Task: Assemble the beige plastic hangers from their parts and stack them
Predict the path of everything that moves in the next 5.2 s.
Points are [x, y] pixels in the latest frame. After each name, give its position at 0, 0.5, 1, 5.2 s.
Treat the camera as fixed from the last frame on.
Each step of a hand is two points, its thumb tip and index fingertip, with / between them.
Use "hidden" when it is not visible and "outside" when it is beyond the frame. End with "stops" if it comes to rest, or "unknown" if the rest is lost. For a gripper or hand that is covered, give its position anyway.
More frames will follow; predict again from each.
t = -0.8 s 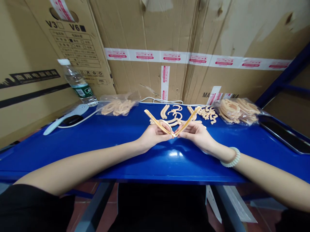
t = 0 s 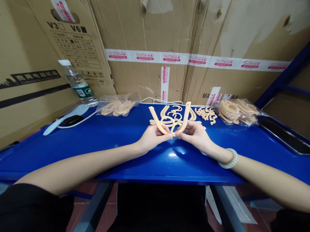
beige plastic hanger arm with hook: [159, 124] [156, 117] [162, 129] [162, 130]
beige plastic hanger arm: [186, 121] [190, 125] [191, 132] [190, 130]
left hand: [175, 137]/[169, 133] [160, 116]/[157, 115] [156, 128]/[153, 126] [163, 110]/[163, 107]
right hand: [175, 136]/[179, 132] [193, 128]/[195, 126] [199, 132]/[200, 132] unknown

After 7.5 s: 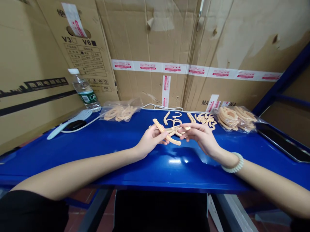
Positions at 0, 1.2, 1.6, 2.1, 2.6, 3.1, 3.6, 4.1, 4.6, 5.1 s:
beige plastic hanger arm: [166, 134] [165, 137] [166, 138] [165, 141] [163, 137] [161, 133] [162, 133] [162, 133] [161, 132] [159, 131]
beige plastic hanger hook: [180, 130] [184, 129] [184, 130] [185, 130] [183, 132] [173, 130] [174, 131] [174, 131] [171, 131] [169, 131]
beige plastic hanger arm: [191, 119] [191, 119] [191, 119] [191, 119] [191, 119] [191, 119] [189, 118] [192, 115] [179, 121] [186, 130]
left hand: [172, 132]/[165, 130] [170, 139]/[164, 138] [169, 140]/[165, 139] [170, 142]/[165, 142] [169, 136]/[163, 132] [173, 144]/[166, 137] [173, 144]/[167, 137] [174, 145]/[167, 139] [173, 144]/[166, 137] [171, 147]/[165, 136]
right hand: [186, 129]/[180, 127] [181, 137]/[181, 138] [180, 139]/[180, 139] [177, 140]/[181, 139] [175, 143]/[178, 142] [185, 126]/[183, 124] [189, 125]/[186, 126] [193, 111]/[193, 112] [187, 125]/[187, 119] [178, 140]/[178, 132]

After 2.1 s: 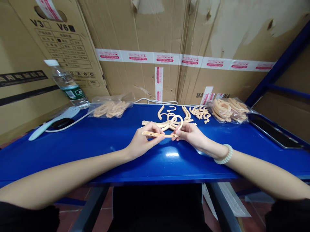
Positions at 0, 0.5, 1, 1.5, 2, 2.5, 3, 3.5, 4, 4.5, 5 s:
beige plastic hanger arm: [159, 135] [157, 130] [155, 127] [156, 127] [156, 127] [154, 126] [153, 125] [154, 125] [153, 124] [150, 115] [156, 133]
beige plastic hanger hook: [180, 122] [177, 125] [167, 123] [168, 124] [168, 125] [166, 124] [163, 124] [163, 127] [167, 121] [174, 99] [173, 116]
beige plastic hanger arm: [186, 113] [186, 113] [186, 113] [184, 111] [187, 108] [172, 113] [179, 122] [177, 124] [177, 122] [185, 118] [182, 134]
left hand: [164, 136]/[159, 136] [163, 130]/[157, 126] [167, 138]/[161, 131] [168, 137]/[161, 131] [168, 139]/[162, 133] [168, 137]/[160, 130] [166, 140]/[159, 130] [166, 141]/[160, 130] [167, 140]/[159, 132] [149, 111]/[145, 111] [149, 130]/[145, 129]
right hand: [171, 133]/[176, 132] [169, 136]/[173, 135] [180, 118]/[178, 117] [185, 118]/[182, 119] [188, 103]/[188, 104] [181, 118]/[182, 112] [172, 133]/[172, 125] [170, 138]/[171, 132] [166, 138]/[170, 131] [189, 119]/[189, 117] [190, 132]/[191, 132]

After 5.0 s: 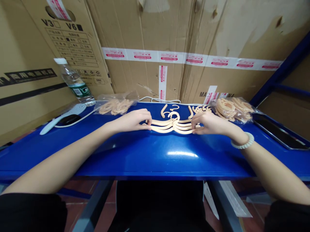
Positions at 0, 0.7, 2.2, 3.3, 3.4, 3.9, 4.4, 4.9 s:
beige plastic hanger arm: [162, 111] [162, 111] [162, 111] [158, 113] [158, 107] [164, 124] [159, 121] [156, 128]
beige plastic hanger hook: [175, 107] [175, 107] [175, 107] [177, 98] [182, 95] [184, 118] [184, 114] [179, 118]
left hand: [153, 128]/[148, 127] [153, 126]/[150, 126] [145, 117]/[149, 119] [155, 113]/[159, 115] [156, 110]/[160, 112] [168, 121]/[168, 123] [168, 129]/[162, 120] [168, 130]/[159, 129]
right hand: [193, 131]/[194, 131] [194, 132]/[193, 132] [193, 118]/[194, 120] [177, 100]/[175, 100] [179, 95]/[180, 96] [187, 115]/[183, 114] [177, 126]/[179, 115] [175, 127]/[174, 128]

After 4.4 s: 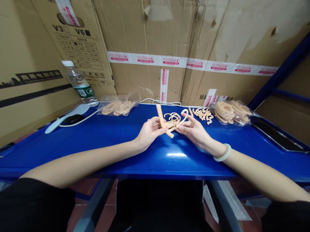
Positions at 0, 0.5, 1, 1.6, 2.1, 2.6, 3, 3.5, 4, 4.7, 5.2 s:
beige plastic hanger arm: [162, 121] [159, 128] [159, 130] [159, 123] [158, 123] [157, 122] [155, 123] [155, 125] [157, 124] [156, 122] [154, 112]
beige plastic hanger hook: [185, 115] [181, 119] [181, 119] [182, 121] [169, 118] [167, 119] [166, 119] [166, 123] [165, 123] [170, 117] [175, 100]
beige plastic hanger arm: [191, 113] [191, 113] [191, 113] [191, 113] [191, 113] [192, 112] [191, 108] [181, 111] [186, 120] [186, 120] [189, 119]
left hand: [170, 130]/[163, 121] [169, 130]/[161, 130] [170, 132]/[161, 133] [171, 131]/[165, 126] [173, 136]/[166, 129] [172, 134]/[168, 129] [173, 134]/[169, 132] [174, 134]/[169, 131] [173, 136]/[165, 128] [174, 133]/[167, 130] [154, 112]/[152, 110]
right hand: [178, 127]/[180, 117] [176, 128]/[175, 129] [176, 129]/[177, 128] [174, 132]/[177, 131] [187, 114]/[185, 112] [190, 117]/[188, 118] [196, 102]/[196, 103] [183, 119]/[183, 113] [174, 137]/[172, 132] [172, 135]/[173, 131] [191, 122]/[192, 119]

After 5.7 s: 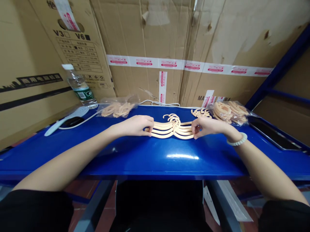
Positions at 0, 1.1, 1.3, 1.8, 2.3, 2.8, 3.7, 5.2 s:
beige plastic hanger arm: [160, 136] [162, 128] stops
beige plastic hanger arm: [186, 137] [188, 131] [188, 131] [188, 131] [188, 131] hidden hidden hidden
left hand: [152, 134]/[150, 133] [155, 124]/[155, 121] [155, 124]/[155, 121] [155, 124]/[155, 122] [155, 123]/[155, 122] [160, 130]/[163, 121] [157, 128]/[161, 122] [157, 127]/[160, 122]
right hand: [194, 138]/[194, 136] [284, 137]/[287, 130] [287, 142]/[291, 129] [285, 142]/[285, 129] [261, 127]/[255, 121] [173, 127]/[177, 115] [175, 128]/[179, 115] [179, 130]/[177, 116]

